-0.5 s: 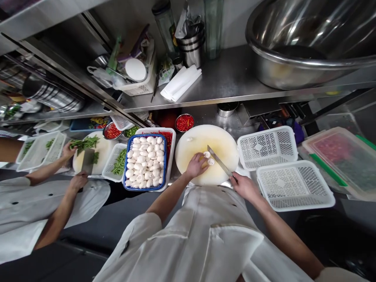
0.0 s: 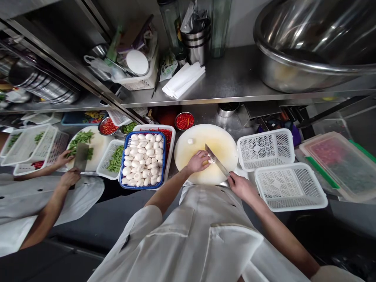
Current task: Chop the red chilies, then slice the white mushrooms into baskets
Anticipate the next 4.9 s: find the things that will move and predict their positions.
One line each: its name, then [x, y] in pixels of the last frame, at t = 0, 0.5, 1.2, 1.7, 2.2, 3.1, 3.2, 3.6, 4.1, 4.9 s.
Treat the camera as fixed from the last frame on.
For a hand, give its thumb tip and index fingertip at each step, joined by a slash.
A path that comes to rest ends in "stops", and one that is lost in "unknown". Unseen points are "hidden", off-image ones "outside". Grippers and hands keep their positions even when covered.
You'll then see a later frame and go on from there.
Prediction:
steel cleaver: [217, 161] [215, 158] [212, 156] [213, 167] [214, 161] [207, 158] [207, 157] [213, 161] [211, 162] [211, 158]
left hand: [211, 163]/[210, 160] [209, 163]/[210, 160] [209, 161]/[211, 158] [197, 167]/[198, 160] [203, 162]/[202, 155] [204, 163]/[204, 159] [204, 163]/[204, 158] [204, 163]/[204, 158] [203, 163]/[203, 159] [185, 154]/[186, 149]
right hand: [229, 177]/[228, 178] [227, 174]/[226, 176] [222, 169]/[221, 172] [225, 182]/[224, 187] [224, 175]/[223, 178] [217, 171]/[218, 174] [217, 170]/[217, 173] [224, 177]/[225, 180] [222, 177]/[223, 181] [221, 175]/[222, 180]

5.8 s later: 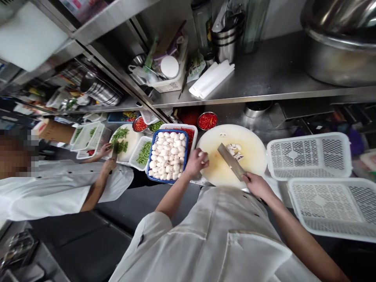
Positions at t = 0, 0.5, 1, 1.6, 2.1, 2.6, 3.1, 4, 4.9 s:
steel cleaver: [231, 162] [235, 165] [236, 169] [233, 168] [231, 166] [231, 168] [234, 169] [239, 159] [229, 165]
white mushroom: [202, 156] [219, 162] [219, 160] [223, 165] [223, 164] [223, 165] [223, 165] hidden hidden
left hand: [206, 160]/[206, 154] [222, 171]/[223, 163] [226, 170]/[224, 165] [222, 168]/[222, 164] [222, 169]/[222, 165] [223, 169]/[222, 165] [223, 169]/[223, 165] [215, 163]/[217, 159] [187, 140]/[183, 135]
right hand: [243, 175]/[241, 180] [248, 182]/[249, 188] [250, 186]/[252, 191] [249, 185]/[250, 190] [243, 182]/[244, 186] [247, 185]/[249, 191] [248, 186]/[250, 191] [248, 179]/[246, 183] [237, 179]/[238, 183]

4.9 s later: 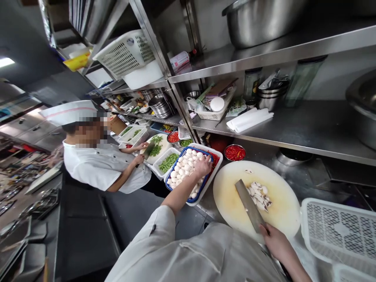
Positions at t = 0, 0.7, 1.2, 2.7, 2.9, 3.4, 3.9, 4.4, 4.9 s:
steel cleaver: [250, 205] [254, 207] [259, 202] [255, 201] [254, 202] [254, 205] [257, 195] [250, 207] [249, 208]
white mushroom: hidden [206, 159] [242, 197] [247, 200] [247, 201] [244, 201] hidden hidden hidden
white mushroom: hidden hidden hidden hidden hidden hidden [239, 196] [236, 207] [239, 204]
left hand: [212, 162]/[210, 156] [207, 160]/[208, 154] [239, 201]/[245, 195] [246, 203]/[246, 199] [246, 204]/[246, 200] [245, 203]/[246, 200] [241, 202]/[243, 194] [235, 212]/[236, 206] [239, 210]/[237, 202]
right hand: [257, 226]/[257, 231] [266, 225]/[263, 233] [274, 226]/[271, 233] [270, 227]/[271, 235] [265, 225]/[265, 231] [269, 231]/[268, 239] [266, 219]/[264, 224] [264, 234]/[265, 244] [265, 235]/[266, 246]

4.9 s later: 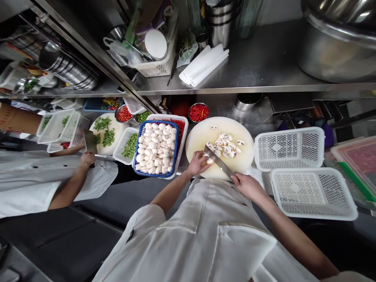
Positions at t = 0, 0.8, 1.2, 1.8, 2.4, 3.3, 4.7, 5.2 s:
steel cleaver: [218, 161] [216, 160] [213, 156] [208, 158] [218, 147] [221, 156] [225, 160] [224, 162]
white mushroom: hidden hidden hidden hidden [203, 152] [210, 152] [219, 164] [219, 166]
left hand: [211, 165]/[208, 160] [209, 163]/[209, 159] [211, 164]/[212, 160] [170, 154]/[167, 146] [205, 154]/[204, 149] [210, 155]/[212, 150] [217, 167]/[218, 164] [217, 167]/[219, 164]
right hand: [232, 176]/[233, 183] [230, 176]/[231, 182] [223, 168]/[222, 173] [219, 167]/[220, 173] [228, 157]/[227, 161] [231, 171]/[230, 176] [235, 178]/[236, 182] [234, 180]/[235, 184]

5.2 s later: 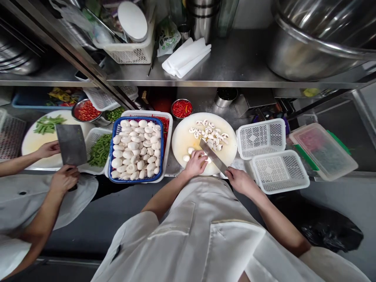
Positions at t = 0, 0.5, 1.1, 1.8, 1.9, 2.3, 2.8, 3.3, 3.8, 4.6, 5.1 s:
steel cleaver: [213, 156] [210, 153] [209, 153] [207, 157] [206, 157] [205, 156] [199, 154] [202, 157] [236, 142] [216, 163] [261, 164]
white mushroom: [191, 150] [191, 150] [191, 150] [194, 155] [196, 156] [197, 156] hidden hidden hidden hidden hidden
white mushroom: [186, 158] [186, 158] [186, 158] hidden hidden hidden [197, 157] [197, 157] hidden hidden hidden
bunch of mushroom slices: [216, 143] [216, 143] [216, 143] [216, 143] [216, 143] [216, 143] [216, 143] [216, 143] [209, 150] [210, 145] [252, 140]
left hand: [207, 162]/[208, 158] [206, 163]/[207, 158] [207, 163]/[210, 158] [197, 158]/[195, 155] [197, 160]/[195, 155] [197, 159]/[197, 155] [196, 159]/[196, 156] [197, 159]/[197, 156] [210, 163]/[209, 146] [215, 148]/[215, 141] [256, 144]/[258, 136]
right hand: [225, 171]/[225, 175] [222, 167]/[223, 171] [219, 165]/[217, 170] [220, 171]/[220, 177] [219, 171]/[219, 175] [218, 170]/[219, 175] [212, 167]/[212, 171] [212, 169]/[213, 173] [239, 160]/[237, 165] [217, 168]/[221, 174] [263, 173]/[264, 178]

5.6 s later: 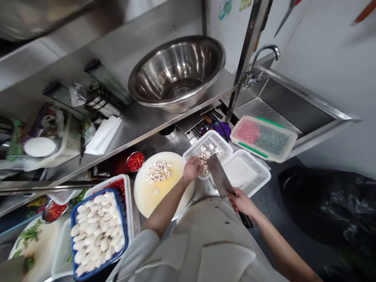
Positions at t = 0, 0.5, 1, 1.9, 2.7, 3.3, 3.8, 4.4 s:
steel cleaver: [219, 175] [231, 171] [248, 175] [206, 174] [176, 172] [169, 187] [180, 183] [224, 162]
bunch of mushroom slices: [159, 172] [159, 172] [159, 172] [162, 170] [167, 168] [163, 173] [175, 164] [203, 159]
left hand: [200, 165]/[202, 163] [207, 157]/[209, 153] [212, 156]/[211, 157] [161, 165]/[157, 161] [167, 174]/[164, 165] [164, 177]/[160, 170] [178, 169]/[175, 161] [197, 151]/[195, 146]
right hand: [224, 192]/[229, 194] [235, 190]/[242, 194] [249, 195]/[256, 207] [217, 193]/[222, 196] [178, 185]/[182, 185] [168, 198]/[168, 198] [181, 197]/[178, 195] [222, 180]/[225, 183]

